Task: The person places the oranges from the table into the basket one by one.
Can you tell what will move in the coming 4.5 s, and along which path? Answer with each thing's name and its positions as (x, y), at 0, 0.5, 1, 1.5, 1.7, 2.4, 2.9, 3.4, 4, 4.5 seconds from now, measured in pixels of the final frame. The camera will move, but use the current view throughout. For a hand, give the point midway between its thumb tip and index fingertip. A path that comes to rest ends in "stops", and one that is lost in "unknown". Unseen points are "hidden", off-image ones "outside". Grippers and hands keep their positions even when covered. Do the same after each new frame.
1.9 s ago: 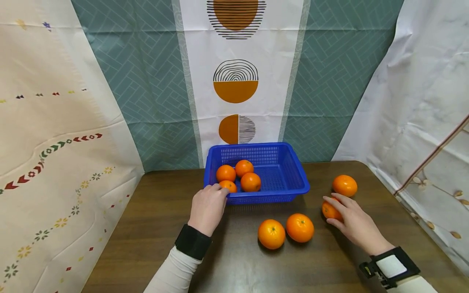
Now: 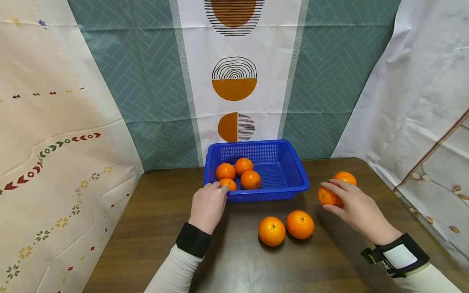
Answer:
orange: (331, 196) (321, 186) (306, 178) (292, 172) (287, 171) (278, 167) (271, 164) (269, 164) (266, 166) (266, 169)
right hand: (321, 198) (312, 187) (297, 178) (283, 172) (279, 171) (270, 167) (263, 164) (261, 163) (259, 165) (258, 168)

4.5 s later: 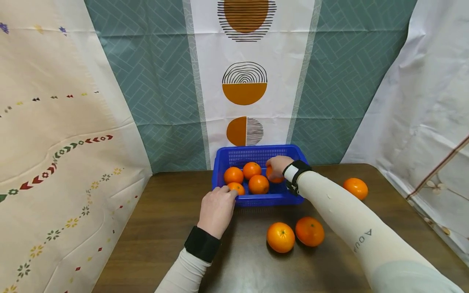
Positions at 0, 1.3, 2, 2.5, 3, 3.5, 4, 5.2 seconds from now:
right hand: (266, 172) (265, 169) (263, 169) (266, 173) (273, 183) (278, 194) (284, 206) (295, 232)

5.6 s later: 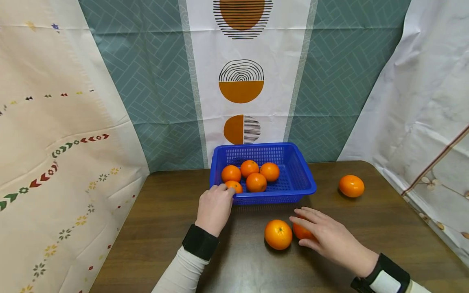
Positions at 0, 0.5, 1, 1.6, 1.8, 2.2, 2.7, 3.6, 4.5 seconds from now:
orange: (306, 228) (306, 228) (306, 228) (306, 228) (307, 228) (308, 228) (309, 227) (308, 213) (294, 192)
right hand: (293, 232) (293, 233) (295, 233) (297, 231) (297, 231) (298, 231) (299, 229) (298, 216) (285, 194)

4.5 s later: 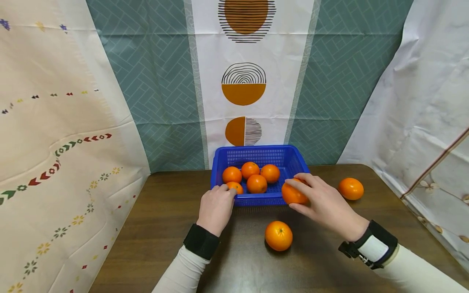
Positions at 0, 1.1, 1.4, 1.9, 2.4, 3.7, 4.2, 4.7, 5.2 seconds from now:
orange: (295, 193) (286, 179) (284, 180) (282, 182) (279, 183) (276, 185) stops
right hand: (286, 195) (279, 178) (277, 178) (276, 180) (274, 181) (271, 182) stops

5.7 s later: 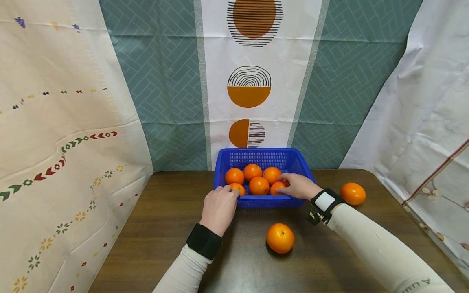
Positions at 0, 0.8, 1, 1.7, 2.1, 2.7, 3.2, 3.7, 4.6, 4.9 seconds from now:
right hand: (275, 185) (279, 185) (278, 186) (283, 195) (281, 204) (281, 216) (281, 227) (278, 237) (273, 243) (272, 243)

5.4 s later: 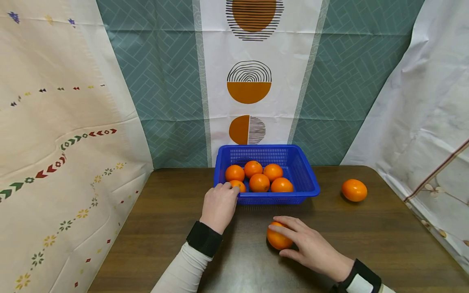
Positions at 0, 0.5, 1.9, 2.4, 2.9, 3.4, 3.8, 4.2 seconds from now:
orange: (280, 235) (280, 235) (282, 233) (284, 229) (285, 224) (287, 217) (288, 209) (292, 195)
right hand: (272, 241) (273, 241) (274, 237) (275, 234) (277, 229) (280, 222) (280, 214) (285, 199)

